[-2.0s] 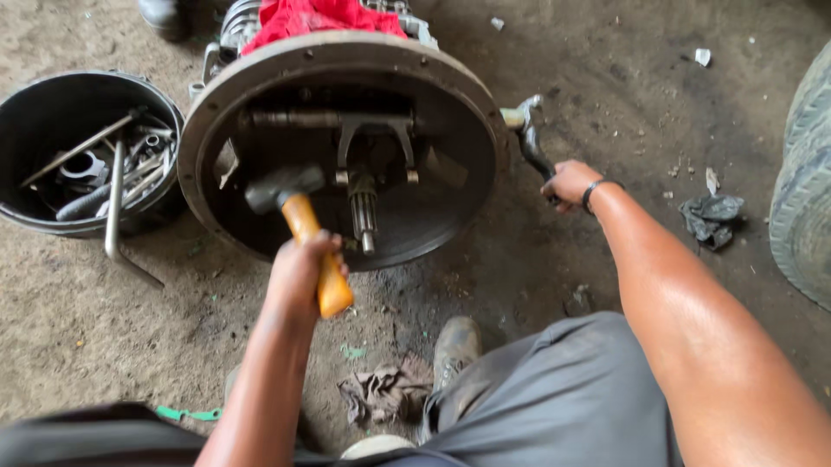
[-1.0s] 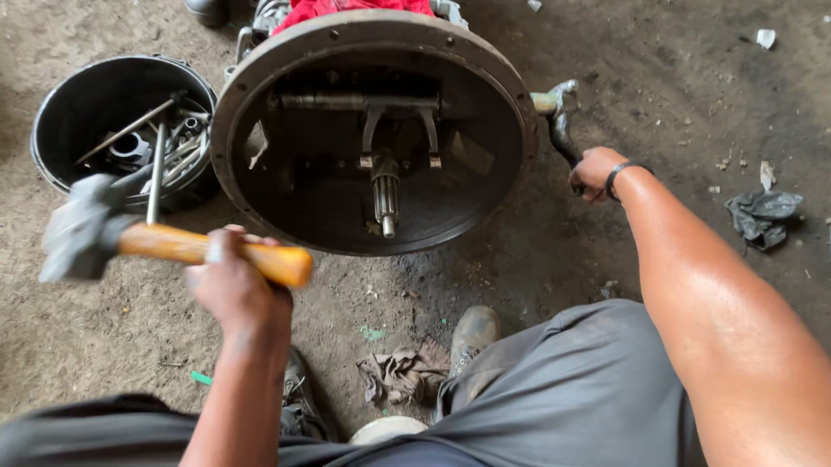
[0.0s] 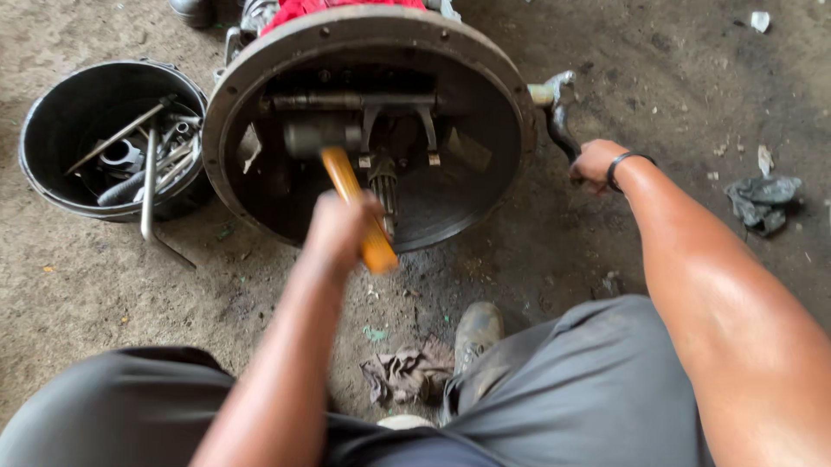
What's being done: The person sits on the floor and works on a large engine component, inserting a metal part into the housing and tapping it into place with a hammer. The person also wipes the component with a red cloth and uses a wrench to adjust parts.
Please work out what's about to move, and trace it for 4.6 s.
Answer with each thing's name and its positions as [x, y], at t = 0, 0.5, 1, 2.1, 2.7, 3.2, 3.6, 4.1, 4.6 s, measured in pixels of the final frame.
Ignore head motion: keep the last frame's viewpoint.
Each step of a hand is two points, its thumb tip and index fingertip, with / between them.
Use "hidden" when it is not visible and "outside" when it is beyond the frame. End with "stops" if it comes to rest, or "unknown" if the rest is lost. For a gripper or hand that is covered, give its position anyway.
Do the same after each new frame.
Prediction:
hammer with orange handle: [341, 173] [154, 241] [287, 191] [278, 196] [188, 214] [319, 196] [301, 201] [319, 208] [334, 173]
metal clutch release lever: [561, 132] [560, 132] [562, 131] [562, 133] [563, 136] [568, 140] [567, 126] [587, 100] [592, 100]
left hand: [351, 194]/[344, 198] [260, 218]/[256, 226] [320, 211]/[322, 210] [354, 184]/[353, 194] [300, 196]/[299, 205] [347, 203]/[347, 204] [336, 209]/[332, 211] [348, 219]/[341, 230] [371, 200]/[362, 198]
right hand: [571, 176]/[578, 178] [567, 171]/[573, 176] [571, 172]/[575, 181] [573, 171]/[571, 174] [572, 170]/[567, 179] [578, 175]/[576, 180] [584, 150]/[586, 154] [620, 78]/[628, 92] [625, 80]/[634, 91]

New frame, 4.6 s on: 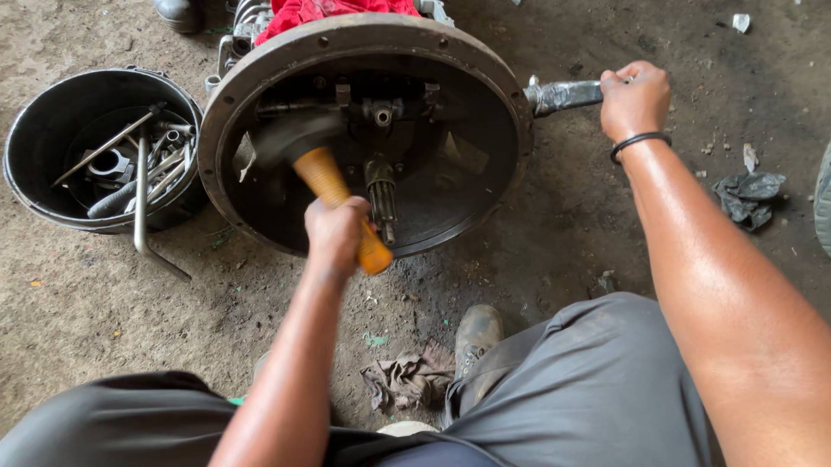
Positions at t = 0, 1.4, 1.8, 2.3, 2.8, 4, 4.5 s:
hammer with orange handle: [322, 175] [287, 192] [313, 190] [319, 184] [290, 187] [272, 224] [312, 199]
left hand: [361, 202]/[351, 200] [340, 213]/[329, 213] [348, 217]/[340, 214] [359, 209]/[351, 208] [341, 206]/[327, 207] [326, 217]/[316, 222] [353, 220]/[347, 221]

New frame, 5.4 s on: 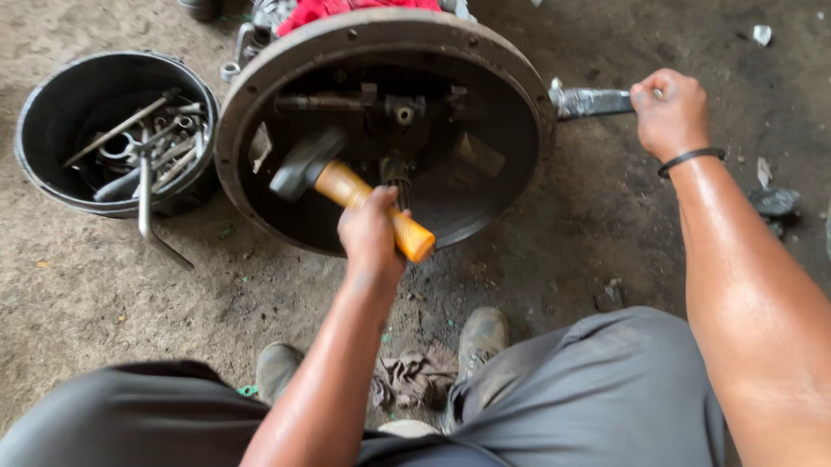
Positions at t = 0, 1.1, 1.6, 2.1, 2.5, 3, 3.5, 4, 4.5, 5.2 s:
hammer with orange handle: [343, 185] [412, 214] [359, 225] [336, 214] [322, 231] [344, 255] [347, 251] [364, 261] [368, 269] [364, 262]
left hand: [386, 194]/[379, 199] [452, 252]/[442, 250] [402, 253]/[391, 254] [379, 228]/[368, 230] [352, 226]/[346, 231] [363, 238]/[356, 248] [365, 234]/[361, 245] [386, 249]/[383, 258] [391, 257]/[389, 266] [386, 252]/[384, 262]
right hand: [638, 90]/[643, 94] [622, 97]/[637, 85] [631, 79]/[639, 81] [643, 85]/[647, 87] [652, 77]/[655, 69] [655, 77]/[654, 83] [645, 94]/[651, 114] [654, 92]/[658, 90] [661, 67]/[663, 69] [654, 71]/[651, 80]

